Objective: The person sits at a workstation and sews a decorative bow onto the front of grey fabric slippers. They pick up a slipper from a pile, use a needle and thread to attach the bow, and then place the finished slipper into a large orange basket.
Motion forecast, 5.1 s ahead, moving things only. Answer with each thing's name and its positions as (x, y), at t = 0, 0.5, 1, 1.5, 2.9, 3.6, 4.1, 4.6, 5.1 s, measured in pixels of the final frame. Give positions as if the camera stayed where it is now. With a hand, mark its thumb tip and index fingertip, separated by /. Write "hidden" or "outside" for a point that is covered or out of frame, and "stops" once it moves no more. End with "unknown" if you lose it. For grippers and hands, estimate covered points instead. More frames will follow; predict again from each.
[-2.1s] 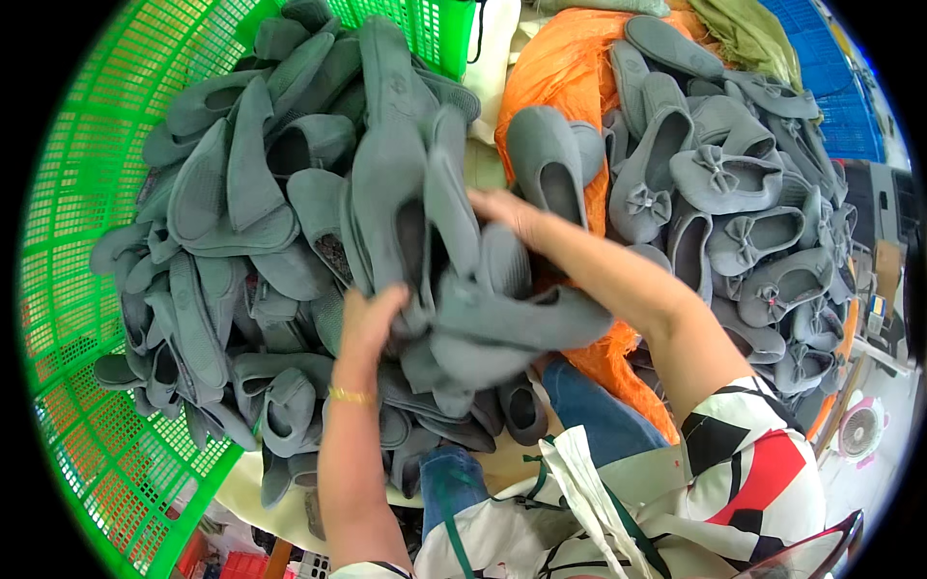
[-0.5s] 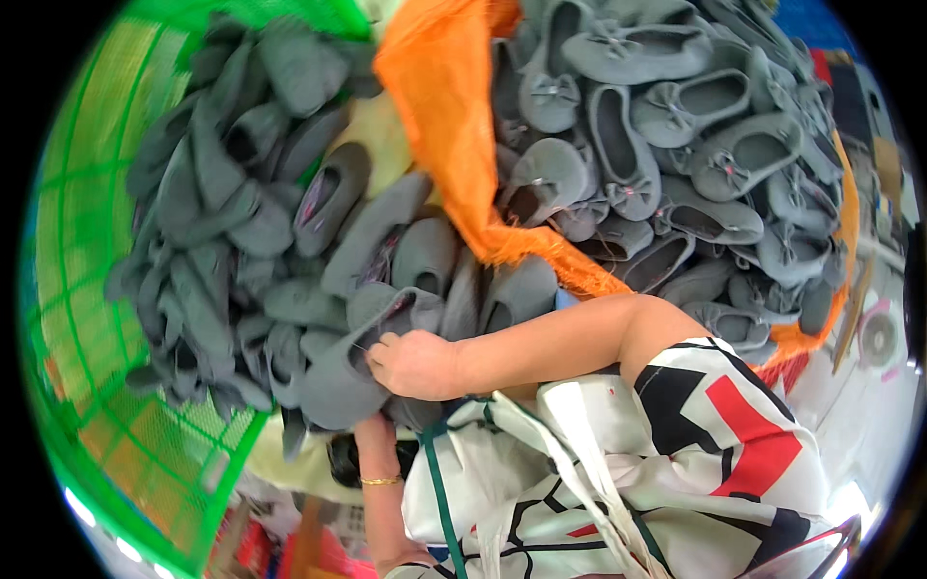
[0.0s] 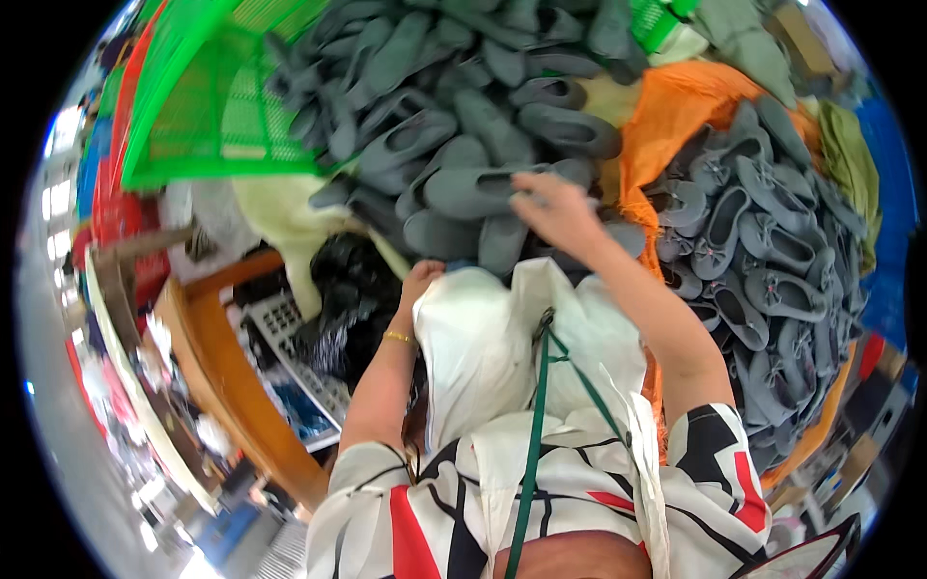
grey fabric slipper: (478, 191) (501, 174) stops
bunch of grey fabric bows: hidden hidden hidden hidden (516, 415) (523, 393) stops
black plastic bag: (350, 304) (350, 304) (376, 331) (383, 331) (358, 338) stops
left hand: (440, 273)/(443, 268) (399, 336)/(398, 329) (348, 322)/(347, 322) (415, 344)/(395, 330) (524, 435)/(524, 396) (370, 358)/(374, 356) (411, 335)/(407, 331) (369, 343)/(369, 342) (373, 317)/(360, 323)
right hand: (520, 202)/(518, 180) (652, 310)/(644, 317) (618, 308)/(620, 313) (619, 308)/(622, 310) (662, 370)/(655, 364) (624, 370)/(619, 368) (639, 373)/(634, 377) (649, 370)/(643, 369) (639, 378)/(644, 375)

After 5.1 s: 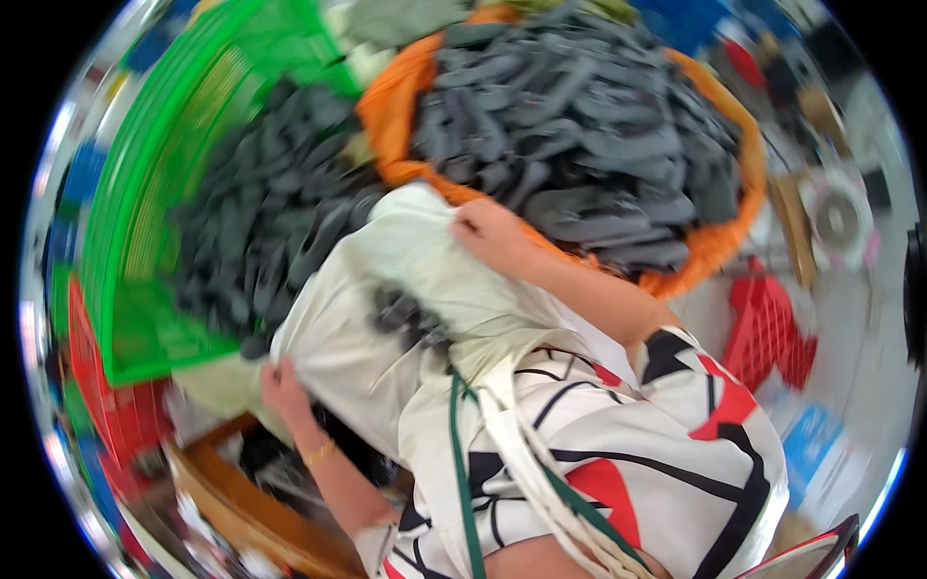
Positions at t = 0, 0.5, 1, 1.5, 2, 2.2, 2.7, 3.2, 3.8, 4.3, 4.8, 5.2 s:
grey fabric bow: (324, 400) (311, 377) (427, 281) (411, 324) (414, 355) (415, 359) (413, 361) (424, 366) (432, 371) (435, 370) (416, 357) (406, 350)
sewing needle with thread: hidden hidden hidden hidden (424, 333) (419, 347) (418, 349) (424, 356) (432, 360) hidden hidden hidden
left hand: (283, 358)/(283, 373) (271, 350)/(284, 354) (386, 292)/(400, 293) (409, 331)/(407, 318) (412, 363)/(404, 348) (411, 365)/(403, 351) (411, 366)/(402, 352) (422, 369)/(415, 356) (430, 376)/(424, 364) (442, 378)/(435, 365) (428, 355)/(424, 346) (419, 345)/(416, 342)
right hand: (459, 227)/(464, 224) (462, 253)/(468, 250) (438, 292)/(438, 298) (433, 317)/(432, 314) (438, 335)/(429, 335) (444, 340)/(430, 342) (445, 342)/(430, 345) (439, 354)/(433, 356) (442, 360)/(444, 362) (433, 363)/(425, 354) (433, 349)/(430, 343) (404, 313)/(410, 319)

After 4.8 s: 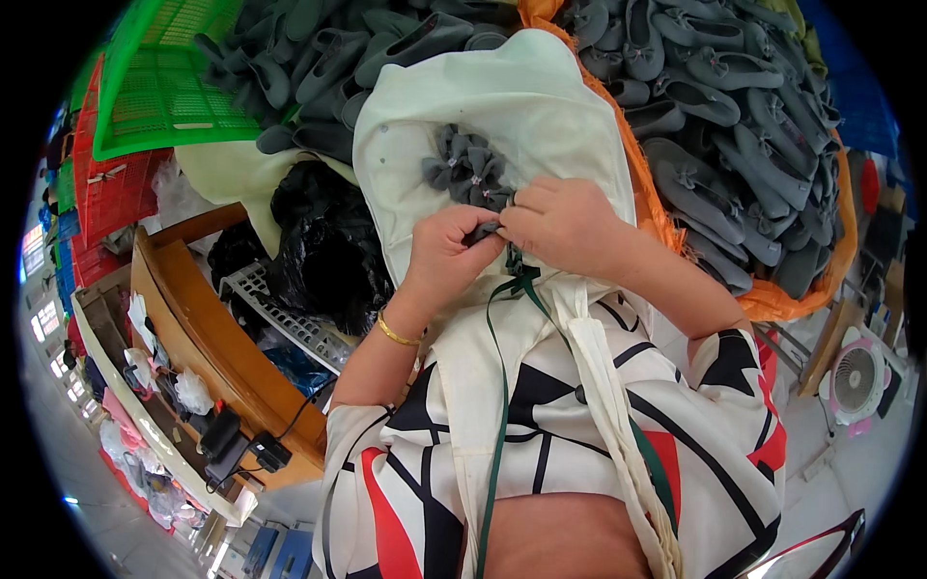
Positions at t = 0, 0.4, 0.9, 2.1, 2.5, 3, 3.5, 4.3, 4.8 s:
grey fabric slipper: (410, 45) (410, 45) (410, 45) (360, 33) (420, 117) (441, 218) (456, 186) (473, 180) (477, 178)
grey fabric bow: (485, 232) (477, 217) (499, 193) (505, 130) (471, 202) (475, 169) (456, 203) (483, 201) (486, 202)
left hand: (501, 237)/(502, 224) (497, 220)/(493, 214) (503, 192)/(499, 191) (376, 17)/(349, 52) (437, 127)/(454, 131) (454, 220)/(455, 205) (465, 187)/(470, 185) (489, 175)/(486, 176) (490, 177)/(486, 174)
right hand: (517, 236)/(519, 228) (534, 185)/(532, 195) (578, 156)/(574, 142) (511, 144)/(513, 122) (484, 193)/(483, 182) (494, 174)/(500, 164) (485, 220)/(487, 207) (531, 196)/(526, 196) (522, 202)/(518, 205)

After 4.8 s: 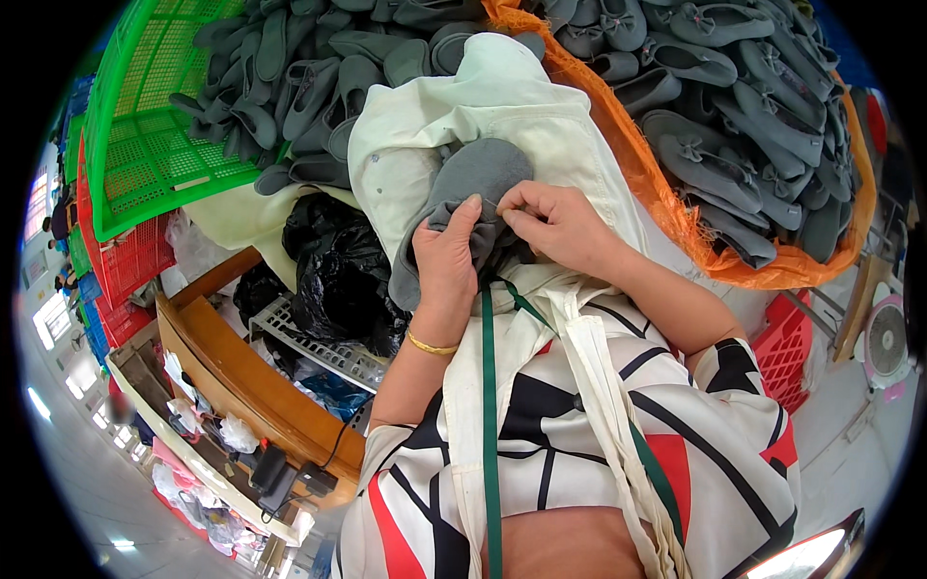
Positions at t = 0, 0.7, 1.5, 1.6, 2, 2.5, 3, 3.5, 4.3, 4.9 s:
grey fabric slipper: (463, 200) (461, 200) (453, 205) (452, 207) (427, 221) (472, 174) (477, 187) (480, 188) (469, 182) (469, 180)
grey fabric bow: (475, 226) (472, 225) (457, 225) (460, 226) (485, 224) (466, 204) (476, 224) (484, 213) (486, 225) (492, 223)
sewing needle with thread: (498, 211) (495, 206) (485, 194) (489, 197) (514, 183) (546, 166) (566, 160) (621, 150) (500, 231) (502, 230)
left hand: (475, 198)/(470, 196) (476, 202)/(475, 198) (485, 207)/(490, 195) (491, 213)/(496, 202) (504, 227)/(501, 224) (481, 195)/(478, 179) (496, 242)/(494, 212) (487, 234)/(487, 221) (477, 229)/(495, 216) (478, 230)/(492, 217)
right hand: (512, 219)/(510, 221) (506, 213)/(505, 213) (492, 199)/(502, 192) (496, 198)/(504, 188) (500, 162)/(503, 164) (552, 157)/(551, 166) (572, 158)/(570, 163) (628, 148)/(621, 149) (521, 240)/(508, 234) (524, 238)/(510, 230)

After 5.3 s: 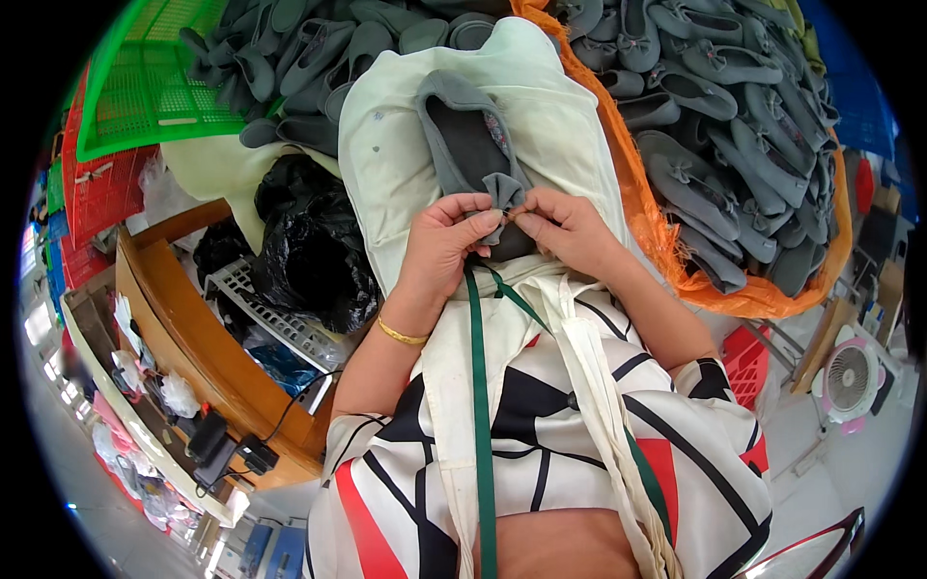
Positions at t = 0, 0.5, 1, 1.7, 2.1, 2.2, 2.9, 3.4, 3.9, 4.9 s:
grey fabric bow: (501, 201) (510, 200) (512, 199) (477, 211) (467, 223) (465, 230) (492, 248) (490, 240) (491, 245) hidden
sewing needle with thread: (510, 216) (514, 215) hidden hidden hidden hidden (541, 206) (512, 211) (487, 228) (467, 225)
left hand: (489, 213)/(491, 201) (501, 216)/(497, 205) (507, 219)/(504, 211) (484, 220)/(481, 207) (484, 233)/(484, 221) (485, 237)/(485, 224) (479, 259)/(482, 243) (472, 255)/(479, 240) (470, 254)/(482, 241) (476, 259)/(488, 240)
right hand: (521, 222)/(517, 226) (518, 217)/(521, 223) (510, 208)/(521, 191) (501, 195)/(495, 196) (493, 222)/(500, 214) (491, 230)/(499, 225) (552, 202)/(549, 224) (524, 219)/(520, 221) (511, 230)/(500, 223) (483, 217)/(484, 205)

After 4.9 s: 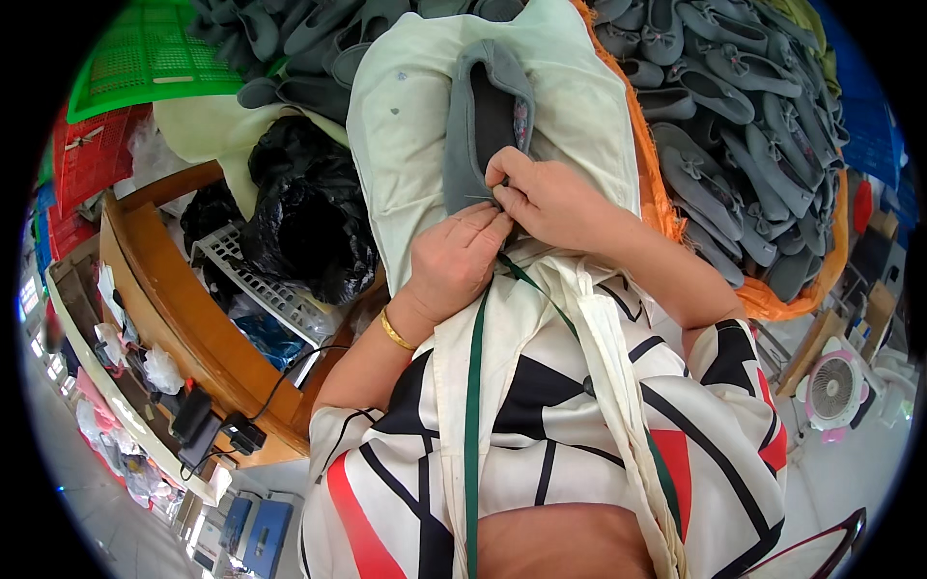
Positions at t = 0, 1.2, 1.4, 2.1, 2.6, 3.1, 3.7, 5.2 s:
grey fabric slipper: (487, 127) (485, 117) (478, 138) (482, 139) (482, 139) (483, 137) (483, 132) (495, 108)
sewing needle with thread: (485, 198) (467, 143) (519, 110) (491, 216) (487, 215) (483, 212) (474, 202) (436, 140)
left hand: (492, 235)/(508, 216) (478, 233)/(481, 220) (478, 233)/(478, 219) (474, 230)/(469, 216) (469, 228)/(468, 217) stops
right hand: (504, 192)/(504, 179) (467, 146)/(470, 166) (521, 122)/(514, 139) (513, 226)/(508, 221) (513, 232)/(509, 222) (501, 230)/(505, 217) (480, 207)/(488, 202) (436, 141)/(446, 168)

